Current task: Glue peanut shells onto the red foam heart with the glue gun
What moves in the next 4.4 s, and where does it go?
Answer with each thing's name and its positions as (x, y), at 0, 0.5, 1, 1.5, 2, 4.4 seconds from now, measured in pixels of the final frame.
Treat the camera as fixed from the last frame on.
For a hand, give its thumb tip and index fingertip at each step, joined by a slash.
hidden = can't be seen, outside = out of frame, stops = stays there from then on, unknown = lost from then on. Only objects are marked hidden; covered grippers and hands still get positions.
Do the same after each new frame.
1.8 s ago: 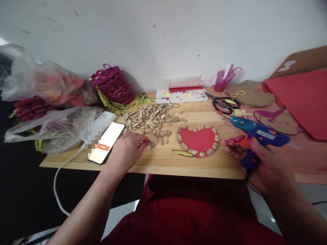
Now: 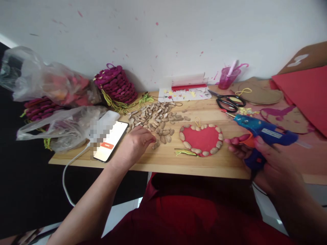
blue hot glue gun: (262, 132) (263, 133) (264, 133) (265, 135) (291, 137) (300, 132)
black-handled scissors: (227, 101) (227, 101) (227, 101) (227, 101) (227, 101) (228, 118)
left hand: (154, 138)/(155, 141) (154, 138)/(155, 141) (155, 140)/(156, 143) (155, 140)/(155, 142) (155, 139)/(156, 136) (187, 122)/(184, 125)
right hand: (254, 137)/(243, 138) (250, 138)/(243, 139) (252, 138)/(242, 139) (254, 139)/(244, 140) (276, 142)/(254, 139) (218, 124)/(225, 125)

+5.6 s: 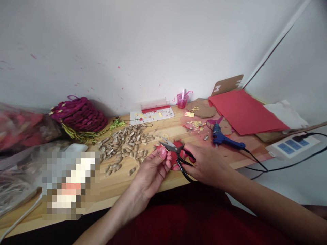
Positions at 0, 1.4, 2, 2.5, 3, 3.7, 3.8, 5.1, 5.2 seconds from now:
blue hot glue gun: (221, 138) (221, 138) (220, 137) (219, 135) (219, 137) (235, 136) (221, 145) (184, 158) (184, 158)
black-handled scissors: (179, 154) (190, 135) (184, 119) (186, 121) stops
peanut shell half: (165, 146) (170, 146) (150, 151) (154, 150) (153, 151) (151, 151) (154, 151) (157, 154) (157, 155)
left hand: (168, 150)/(166, 152) (170, 151)/(167, 150) (154, 155)/(149, 154) (155, 154)/(152, 154) (154, 154)/(152, 155) (152, 155)/(149, 155) (154, 155)/(152, 155) (156, 157)/(155, 155) (157, 157)/(156, 155)
right hand: (181, 161)/(186, 157) (189, 141)/(195, 140) (185, 122)/(186, 117) (220, 140)/(223, 136) (228, 142)/(227, 131) (225, 141)/(227, 142) (213, 149)/(211, 150) (183, 167)/(186, 177) (182, 166)/(186, 177)

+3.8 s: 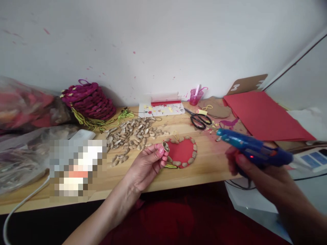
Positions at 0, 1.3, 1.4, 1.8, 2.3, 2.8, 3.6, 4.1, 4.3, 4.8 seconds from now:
blue hot glue gun: (251, 150) (205, 159) (205, 159) (205, 159) (205, 160) (205, 160) (207, 159) (206, 158) (205, 158) (207, 160)
peanut shell half: (166, 147) (169, 151) stops
right hand: (234, 152)/(229, 153) (199, 168)/(200, 178) (199, 167)/(201, 179) (198, 167)/(207, 184) (197, 168)/(207, 186) (198, 168)/(210, 188) (199, 166)/(212, 189) (197, 167)/(210, 188) (198, 167)/(207, 188) (199, 169)/(206, 187)

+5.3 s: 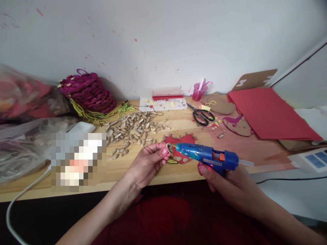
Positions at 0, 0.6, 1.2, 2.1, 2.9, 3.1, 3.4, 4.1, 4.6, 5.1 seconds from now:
blue hot glue gun: (208, 157) (207, 156) (206, 159) (210, 163) (210, 163) (210, 163) (210, 163) (210, 160) (227, 138) (222, 133)
peanut shell half: (170, 148) (170, 148) (170, 149) (166, 145) (166, 145) (167, 145) (167, 146) (169, 145) (184, 139) hidden
left hand: (171, 151)/(168, 149) (171, 150)/(168, 149) (171, 150)/(167, 150) (166, 147)/(162, 147) (168, 149)/(163, 147) (168, 149)/(163, 147) (168, 150)/(164, 147) (172, 149)/(166, 148) (179, 137)/(183, 138) (189, 135)/(190, 137)
right hand: (199, 165)/(212, 187) (197, 164)/(209, 187) (198, 167)/(200, 184) (202, 173)/(200, 180) (202, 172)/(210, 187) (203, 173)/(212, 189) (203, 172)/(211, 186) (204, 170)/(213, 186) (218, 139)/(213, 145) (214, 133)/(210, 138)

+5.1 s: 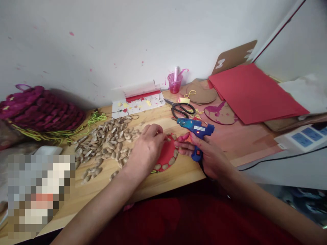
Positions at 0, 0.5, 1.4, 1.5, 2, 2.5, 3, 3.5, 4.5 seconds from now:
left hand: (165, 138)/(167, 139) (168, 137)/(169, 140) (158, 133)/(163, 134) (161, 134)/(166, 135) (166, 136)/(167, 139) (166, 136)/(169, 141) (161, 148)/(168, 137) (171, 151)/(172, 141) (169, 150)/(172, 142)

